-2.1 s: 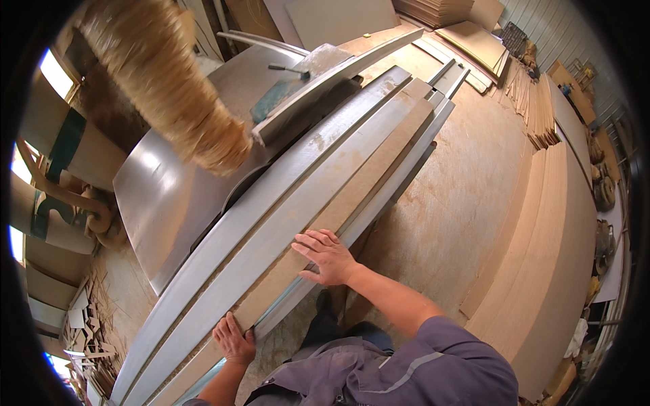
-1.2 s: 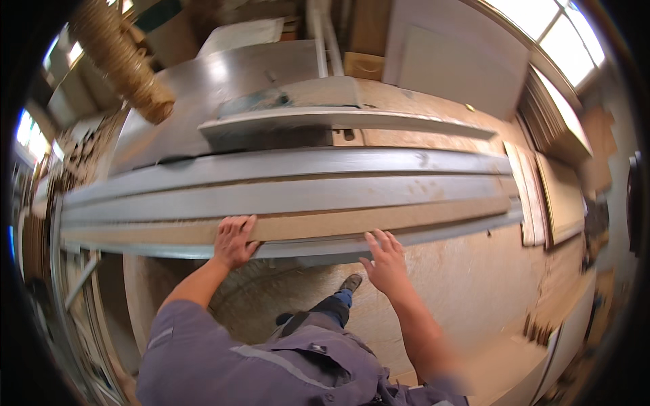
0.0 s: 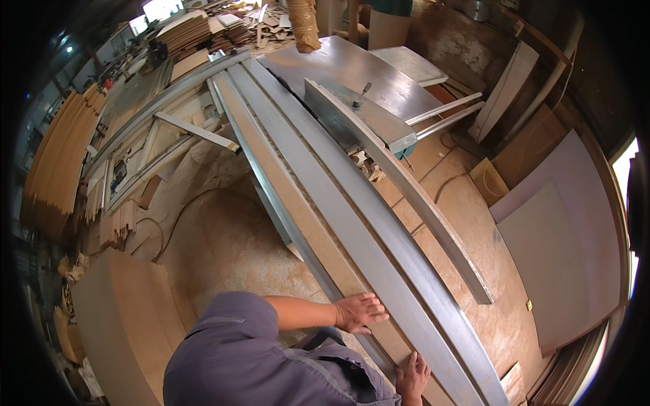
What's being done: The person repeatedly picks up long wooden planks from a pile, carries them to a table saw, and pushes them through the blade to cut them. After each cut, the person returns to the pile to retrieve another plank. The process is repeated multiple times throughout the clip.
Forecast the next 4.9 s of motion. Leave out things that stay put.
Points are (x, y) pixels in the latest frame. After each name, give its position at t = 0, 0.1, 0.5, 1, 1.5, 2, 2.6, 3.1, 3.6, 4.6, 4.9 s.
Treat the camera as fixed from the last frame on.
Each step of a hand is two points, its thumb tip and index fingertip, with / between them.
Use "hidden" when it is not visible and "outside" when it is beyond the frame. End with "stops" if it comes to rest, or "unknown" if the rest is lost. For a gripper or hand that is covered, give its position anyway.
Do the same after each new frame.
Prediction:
long wooden plank: (310, 225) (313, 229) (327, 261) (356, 282) (415, 294) (430, 284) (442, 293) (451, 295) (462, 298) (451, 270) (445, 261)
metal sliding saw table: (330, 198) (338, 208) (363, 252) (404, 297) (425, 326) (425, 326) (425, 326) (425, 326) (425, 326) (415, 315) (406, 304)
left hand: (367, 335)/(388, 318) (377, 349)/(398, 332) (401, 384)/(423, 369) (381, 347)/(398, 329) (458, 368)/(459, 350) (458, 353)/(468, 329) (458, 348)/(470, 330) (472, 339)/(481, 339) (451, 283)/(430, 262) (433, 239)/(410, 225) (425, 227)/(401, 213)
right hand: (398, 373)/(415, 356) (405, 382)/(421, 368) (419, 393)/(428, 374) outside outside/(491, 404) outside/(487, 397) outside/(494, 401) outside/(497, 401) (486, 397)/(507, 374) (500, 370)/(501, 363) (498, 365)/(498, 362)

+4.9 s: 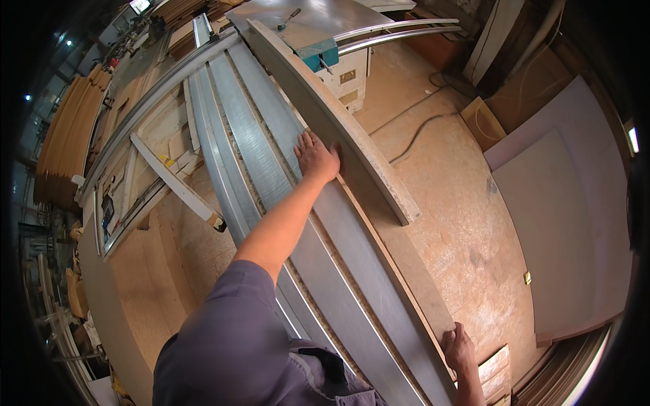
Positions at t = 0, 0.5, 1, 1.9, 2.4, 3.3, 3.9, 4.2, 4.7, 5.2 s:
long wooden plank: (353, 176) (343, 162) (332, 151) (332, 155) (327, 151) (322, 139) (311, 126) (309, 121) (303, 114) (311, 116)
metal sliding saw table: (295, 213) (284, 205) (277, 194) (271, 205) (267, 209) (259, 200) (257, 198) (256, 196) (251, 194) (258, 196)
left hand: (334, 144)/(308, 131) (322, 129)/(298, 118) (303, 111)/(293, 111) (314, 142)/(301, 132) (312, 139)/(299, 129) stops
right hand: (451, 331)/(452, 328) (441, 324)/(444, 322) (426, 303)/(432, 307) (428, 316)/(432, 326) (454, 375)/(458, 382) (401, 268)/(413, 284) (447, 361)/(453, 366) (417, 298)/(428, 310) (410, 278)/(420, 289) (456, 356)/(459, 365)

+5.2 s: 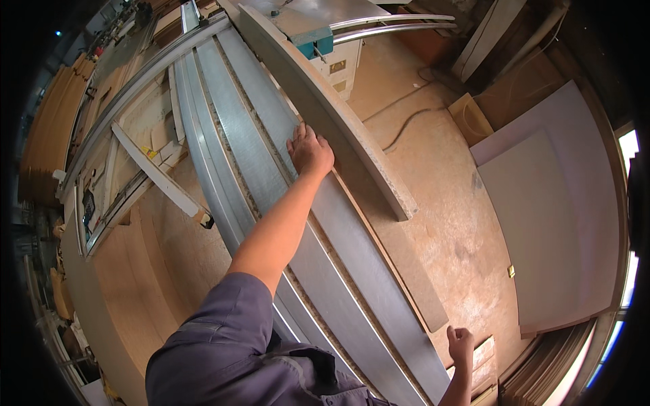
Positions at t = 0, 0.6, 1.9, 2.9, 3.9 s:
long wooden plank: (315, 116) (310, 114) (290, 80) (262, 46) (245, 31)
metal sliding saw table: (276, 198) (273, 195) (255, 164) (246, 130) (232, 110)
left hand: (318, 136)/(304, 125) (316, 135)/(304, 123) (327, 135)/(311, 126) (295, 97)/(282, 88) (274, 72)/(263, 65)
right hand: (449, 327)/(451, 335) (440, 333)/(433, 332) (414, 263)/(407, 261) (372, 199)/(365, 200) (337, 151)/(331, 156)

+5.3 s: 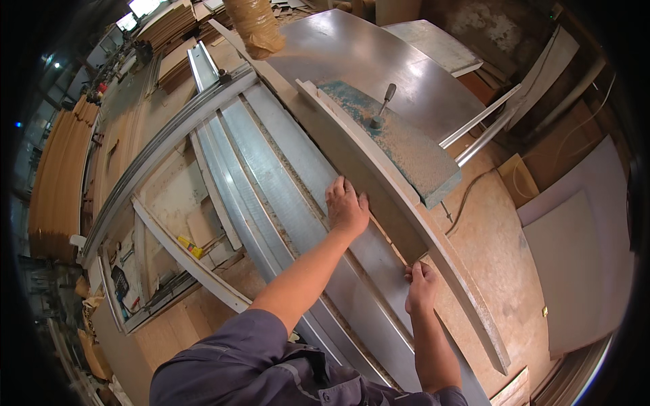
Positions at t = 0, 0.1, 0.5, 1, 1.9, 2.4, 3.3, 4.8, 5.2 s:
long wooden plank: (307, 122) (306, 119) (296, 110) (295, 110) (291, 101) (296, 109) (298, 112) (286, 103) (277, 94)
metal sliding saw table: (310, 233) (309, 232) (303, 223) (306, 226) (302, 209) (304, 218) (301, 218) (293, 200) (281, 190)
left hand: (364, 196)/(345, 179) (363, 193)/(344, 177) (355, 180)/(335, 165) (369, 198)/(350, 180) (353, 178)/(336, 164) (351, 178)/(334, 163) (350, 181)/(334, 165) (361, 189)/(342, 174) (367, 194)/(350, 180)
right hand: (417, 263)/(409, 263) (416, 261)/(409, 261) (407, 243)/(402, 245) (391, 214)/(385, 219) (363, 179)/(358, 189) (431, 205)/(440, 201) (432, 207)/(411, 191) (363, 124)/(367, 125) (334, 105)/(342, 105)

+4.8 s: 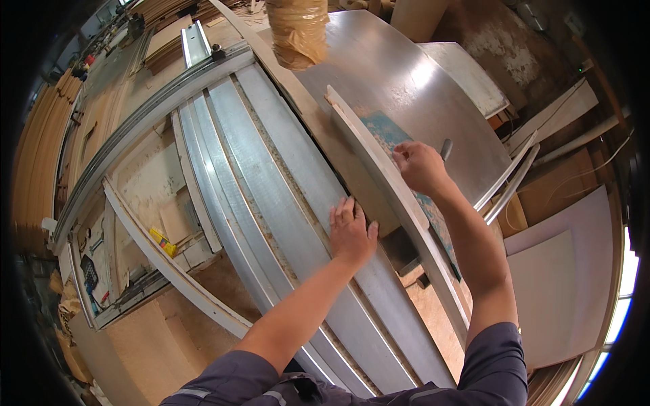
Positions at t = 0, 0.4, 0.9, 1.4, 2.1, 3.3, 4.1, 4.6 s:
long wooden plank: (302, 99) (290, 83) (292, 85) (292, 85) (302, 100) (307, 108) (294, 91) (290, 88)
thin wooden push stick: (391, 164) (391, 164) (393, 160) (396, 156) (437, 288) (427, 275) (420, 259) (420, 253)
metal sliding saw table: (295, 223) (280, 208) (281, 200) (278, 195) (294, 222) (305, 247) (301, 236) (295, 229)
left hand: (374, 224)/(356, 202) (383, 233)/(365, 211) (383, 233)/(365, 213) (384, 237)/(366, 216) (379, 230)/(360, 208) (373, 220)/(355, 197) (358, 195)/(338, 176) (349, 179)/(335, 164)
right hand: (397, 154)/(399, 153) (361, 115)/(368, 116) (351, 118)/(362, 123) (351, 98)/(357, 105) (460, 221)/(447, 224) (452, 330)/(448, 301) (447, 311)/(439, 275) (444, 296)/(432, 253)

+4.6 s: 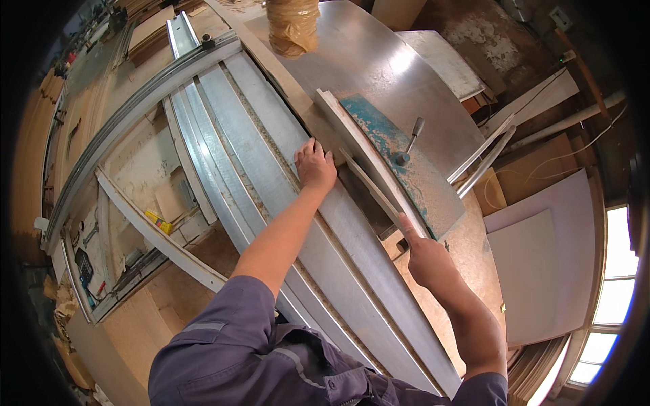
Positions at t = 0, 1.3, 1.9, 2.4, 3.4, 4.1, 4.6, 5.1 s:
long wooden plank: (277, 73) (256, 56) (254, 54) (253, 52) (252, 48) (246, 41) (241, 27) (235, 23)
thin wooden push stick: (398, 220) (380, 185) (374, 173) (370, 166) (366, 156) (361, 142) (376, 91) (453, 127)
metal sliding saw table: (282, 201) (277, 200) (276, 198) (278, 197) (279, 193) (273, 191) stops
left hand: (330, 154)/(317, 141) (249, 215)/(242, 193) (250, 217)/(243, 194) (250, 217)/(243, 194) stops
right hand: (421, 253)/(406, 214) (397, 211)/(380, 172) (391, 190)/(372, 155) (387, 181)/(367, 147) (377, 167)/(360, 137) (374, 156)/(355, 125) (386, 104)/(369, 73) (453, 155)/(454, 123)

